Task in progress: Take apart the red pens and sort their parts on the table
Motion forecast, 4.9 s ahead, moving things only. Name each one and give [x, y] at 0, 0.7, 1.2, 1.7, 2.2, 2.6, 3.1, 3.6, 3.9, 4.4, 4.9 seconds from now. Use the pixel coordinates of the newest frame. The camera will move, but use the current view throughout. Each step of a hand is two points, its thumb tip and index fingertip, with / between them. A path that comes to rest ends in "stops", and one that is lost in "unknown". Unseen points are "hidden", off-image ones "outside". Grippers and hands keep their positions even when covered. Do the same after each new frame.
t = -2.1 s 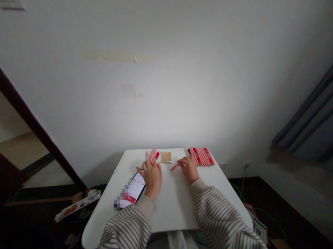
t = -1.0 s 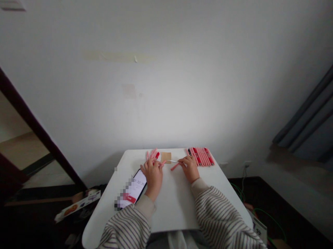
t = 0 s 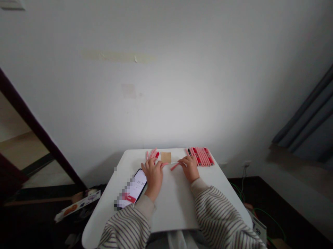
pink pen barrel section: [174, 167] [174, 167] [174, 167] [174, 167] [174, 167] [174, 167] [174, 167] [174, 169] [173, 169] [175, 164] [179, 159]
right hand: [180, 162]/[178, 162] [177, 164]/[174, 163] [178, 163]/[176, 161] [176, 165]/[173, 165] [177, 164]/[175, 163] [178, 163]/[175, 161] [178, 165]/[176, 161] [177, 167]/[175, 165] [176, 167]/[173, 166] [178, 162]/[176, 162] [182, 159]/[180, 158]

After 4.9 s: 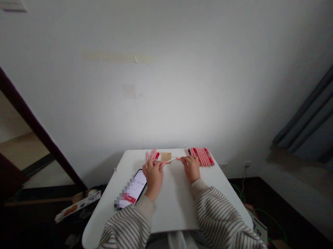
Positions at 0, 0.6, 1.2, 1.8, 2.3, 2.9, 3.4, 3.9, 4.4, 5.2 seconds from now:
pink pen body: [163, 164] [163, 164] [166, 165] [169, 165] [170, 166] [172, 166] [171, 166] [173, 165] [175, 163] [179, 159]
pink pen barrel section: [180, 159] [179, 160] [176, 163] [175, 165] [175, 165] hidden hidden hidden hidden hidden
left hand: [163, 164]/[162, 163] [163, 164]/[163, 163] [165, 165]/[165, 164] [165, 166]/[166, 165] [166, 166]/[167, 166] [167, 166]/[167, 165] [168, 166]/[167, 165] [168, 166]/[167, 165] [170, 164]/[170, 163] [174, 159]/[174, 158]
right hand: [182, 159]/[181, 158] [183, 159]/[180, 159] [179, 163]/[176, 162] [177, 164]/[175, 163] [177, 164]/[174, 164] [179, 162]/[175, 162] [175, 166]/[175, 164] [176, 166]/[176, 162] [180, 162]/[179, 160] [184, 159]/[183, 156]

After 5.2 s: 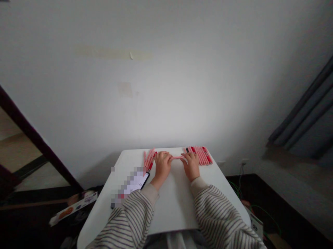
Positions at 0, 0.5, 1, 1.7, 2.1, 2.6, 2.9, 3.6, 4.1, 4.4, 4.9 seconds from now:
pink pen body: [177, 158] [174, 159] [175, 160] [174, 160] [174, 161] [174, 161] [174, 161] [174, 160] [175, 159] [177, 159] [184, 159]
left hand: [172, 158]/[172, 157] [169, 159]/[170, 159] [169, 160]/[170, 160] [168, 160]/[169, 161] [168, 160]/[169, 160] [167, 161]/[169, 161] [167, 161]/[169, 161] [168, 161]/[170, 161] [169, 161]/[168, 159] [172, 162]/[170, 161] [175, 167]/[171, 160]
right hand: [182, 158]/[181, 155] [179, 159]/[179, 157] [179, 160]/[179, 157] [179, 160]/[179, 157] [179, 160]/[179, 161] [179, 160]/[179, 160] [179, 159]/[179, 160] [180, 158]/[180, 160] [179, 159]/[180, 157] [182, 156]/[183, 154] [194, 152]/[192, 153]

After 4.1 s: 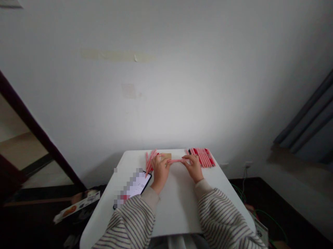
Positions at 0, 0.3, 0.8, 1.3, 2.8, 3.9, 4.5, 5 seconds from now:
pink pen body: [177, 160] [179, 160] [186, 161] [191, 164] [191, 163] [186, 157] [186, 161] [187, 159]
brown square notepad: [167, 157] [167, 157] [167, 157] [167, 157] [165, 159] [171, 167] [170, 166] [174, 168]
left hand: [171, 162]/[170, 160] [174, 164]/[173, 162] [177, 169]/[173, 161] [175, 173]/[172, 166] [175, 173]/[172, 166] [170, 171]/[171, 170] [170, 171]/[168, 168] [171, 172]/[171, 168]
right hand: [181, 160]/[182, 159] [185, 158]/[185, 156] [197, 153]/[194, 155] [200, 155]/[199, 161] [200, 153]/[197, 159] [185, 156]/[184, 160] [179, 161]/[178, 160] [178, 163]/[177, 163]

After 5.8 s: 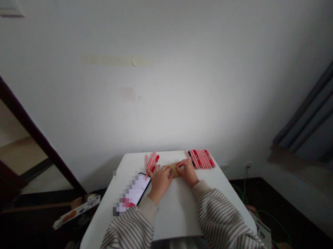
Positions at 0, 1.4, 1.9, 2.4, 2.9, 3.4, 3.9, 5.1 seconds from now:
pink pen body: [184, 163] [189, 159] [190, 161] [191, 163] [191, 163] [187, 162] [182, 159] [185, 160]
brown square notepad: [175, 170] [175, 170] [174, 171] [174, 170] [174, 170] [170, 164] [170, 161] hidden
left hand: [172, 175]/[172, 169] [172, 175]/[172, 170] [172, 174]/[172, 169] [171, 175]/[171, 169] [172, 175]/[172, 169] [168, 168]/[168, 164] [167, 163]/[167, 159] [177, 156]/[179, 155]
right hand: [178, 167]/[176, 168] [182, 161]/[181, 162] [186, 157]/[182, 161] [200, 154]/[192, 163] [199, 153]/[192, 164] [190, 156]/[185, 155] [181, 161]/[180, 158] [193, 165]/[189, 162]

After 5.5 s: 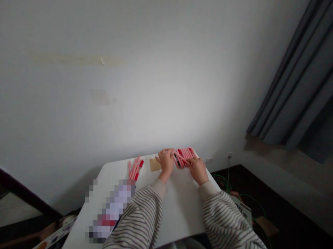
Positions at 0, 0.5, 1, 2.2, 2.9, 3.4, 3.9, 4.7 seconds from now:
pink pen body: [183, 158] [190, 156] [192, 156] [192, 156] hidden hidden hidden hidden
left hand: [173, 152]/[174, 150] [181, 153]/[181, 150] [185, 156]/[187, 153] [186, 156]/[187, 151] [182, 156]/[182, 153] [162, 161]/[162, 159] [154, 168]/[153, 167] [145, 169]/[145, 167]
right hand: [188, 162]/[185, 161] [193, 158]/[191, 155] [195, 160]/[194, 157] [195, 160]/[193, 158] [193, 159]/[192, 157] [174, 162]/[170, 160] [166, 171]/[162, 166] [165, 172]/[161, 169]

